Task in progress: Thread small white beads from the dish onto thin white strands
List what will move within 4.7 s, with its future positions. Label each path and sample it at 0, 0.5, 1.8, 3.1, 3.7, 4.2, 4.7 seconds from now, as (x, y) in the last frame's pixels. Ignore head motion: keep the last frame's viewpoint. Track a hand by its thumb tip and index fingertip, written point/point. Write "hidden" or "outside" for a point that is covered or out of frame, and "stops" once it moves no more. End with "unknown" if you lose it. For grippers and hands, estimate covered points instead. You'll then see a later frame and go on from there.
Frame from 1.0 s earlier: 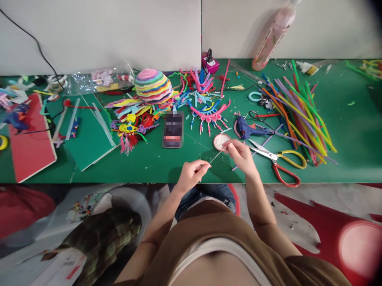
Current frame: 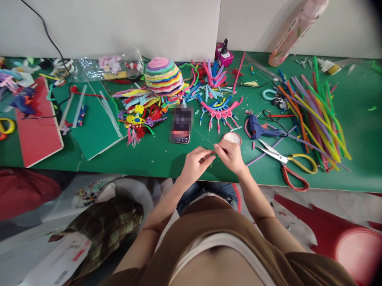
bunch of thin white strands: (212, 153) (216, 149) (214, 162) (216, 152) stops
left hand: (215, 157)/(215, 155) (214, 153)/(216, 151) (218, 161)/(219, 164) (218, 154)/(218, 157) (214, 154)/(217, 154) (213, 154)/(214, 154) (211, 155)/(213, 156)
right hand: (215, 145)/(219, 156) (219, 141)/(223, 154) (220, 157)/(219, 159) (220, 148)/(217, 149) stops

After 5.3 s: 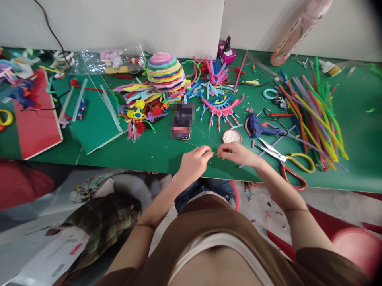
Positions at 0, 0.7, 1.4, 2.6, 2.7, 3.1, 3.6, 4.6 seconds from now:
bunch of thin white strands: (214, 153) (209, 140) (205, 140) (200, 139) (201, 138) (200, 140) (200, 141) (212, 138)
left hand: (208, 155)/(212, 156) (208, 144)/(207, 142) (209, 145)/(205, 146) (203, 137)/(201, 142) (201, 133)/(200, 139) (199, 131)/(201, 131) (203, 129)/(201, 132) (205, 130)/(210, 129)
right hand: (221, 154)/(218, 159) (211, 150)/(210, 155) (209, 156)/(209, 163) (206, 156)/(204, 161) (206, 156)/(204, 160) (204, 157)/(203, 163) (204, 160)/(203, 164) (212, 153)/(210, 157)

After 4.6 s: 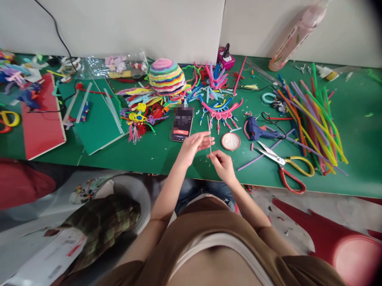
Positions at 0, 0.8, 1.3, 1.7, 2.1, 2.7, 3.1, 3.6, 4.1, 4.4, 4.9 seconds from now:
bunch of thin white strands: (211, 141) (208, 140) (207, 141) (207, 138) (204, 139) (206, 138) (204, 142) (205, 145) (204, 144) (207, 144) (208, 142)
left hand: (203, 133)/(208, 132) (210, 150)/(211, 148) (208, 146)/(208, 144) (210, 143)/(207, 143) (208, 142)/(204, 144) (209, 142)/(204, 144) (205, 135)/(200, 138) (200, 126)/(197, 129) (199, 133)/(205, 132) (208, 142)/(208, 134) (210, 152)/(208, 141)
right hand: (210, 155)/(208, 159) (211, 156)/(209, 161) (210, 160)/(208, 163) (211, 156)/(209, 161) (209, 155)/(209, 162) (212, 156)/(212, 162) (210, 158)/(208, 164) (211, 161)/(210, 167) (206, 160)/(205, 166) stops

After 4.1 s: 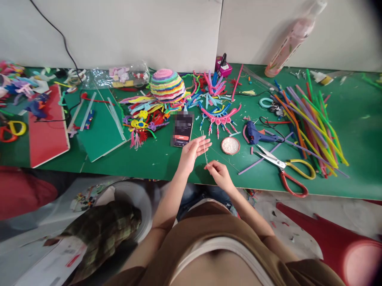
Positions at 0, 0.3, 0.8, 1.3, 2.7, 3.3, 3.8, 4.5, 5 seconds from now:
bunch of thin white strands: (204, 149) (207, 149) (208, 147) (206, 147) (213, 154) (212, 156) (212, 154) (215, 150) (215, 152)
left hand: (199, 138)/(205, 137) (208, 147)/(207, 140) (211, 156)/(208, 146) (208, 158)/(208, 146) (213, 159)/(215, 159) (211, 158)/(212, 161) (210, 156)/(212, 159) (212, 157)/(213, 157) (213, 160)/(213, 157)
right hand: (207, 165)/(205, 171) (209, 165)/(207, 170) (210, 164)/(207, 169) (209, 163)/(206, 168) (215, 152)/(213, 152) (215, 158)/(213, 157) (215, 156)/(215, 154) (219, 146)/(215, 146) (221, 143)/(218, 147)

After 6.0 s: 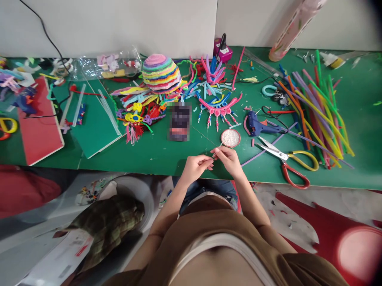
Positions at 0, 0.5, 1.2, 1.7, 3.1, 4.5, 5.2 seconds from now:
bunch of thin white strands: (213, 156) (217, 159) (222, 156) (218, 153) (215, 157) stops
left hand: (214, 160)/(214, 162) (213, 167)/(215, 168) (221, 163)/(219, 167) (218, 157)/(217, 159) (214, 159)/(217, 160) stops
right hand: (215, 149)/(211, 154) (223, 145)/(218, 155) (228, 143)/(223, 153) (225, 147)/(220, 151) (218, 157)/(215, 159) (220, 156)/(218, 158) (218, 159)/(218, 162)

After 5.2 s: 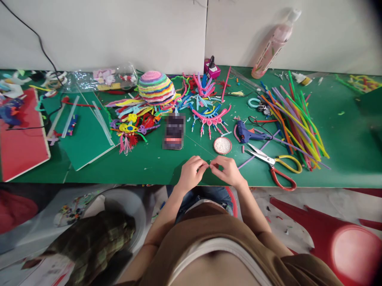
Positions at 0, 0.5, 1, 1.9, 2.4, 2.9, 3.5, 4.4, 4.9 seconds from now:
bunch of thin white strands: (209, 164) (201, 155) (201, 153) (203, 154) stops
left hand: (207, 164)/(206, 170) (198, 158)/(200, 158) (196, 157)/(199, 157) (199, 157)/(202, 158) (200, 158)/(203, 159) stops
right hand: (211, 166)/(211, 169) (231, 153)/(230, 158) (216, 98)/(215, 95) (213, 101)/(213, 100) (223, 92)/(224, 100) (216, 92)/(216, 94) (209, 113)/(207, 111) (212, 96)/(214, 98) (208, 96)/(210, 96)

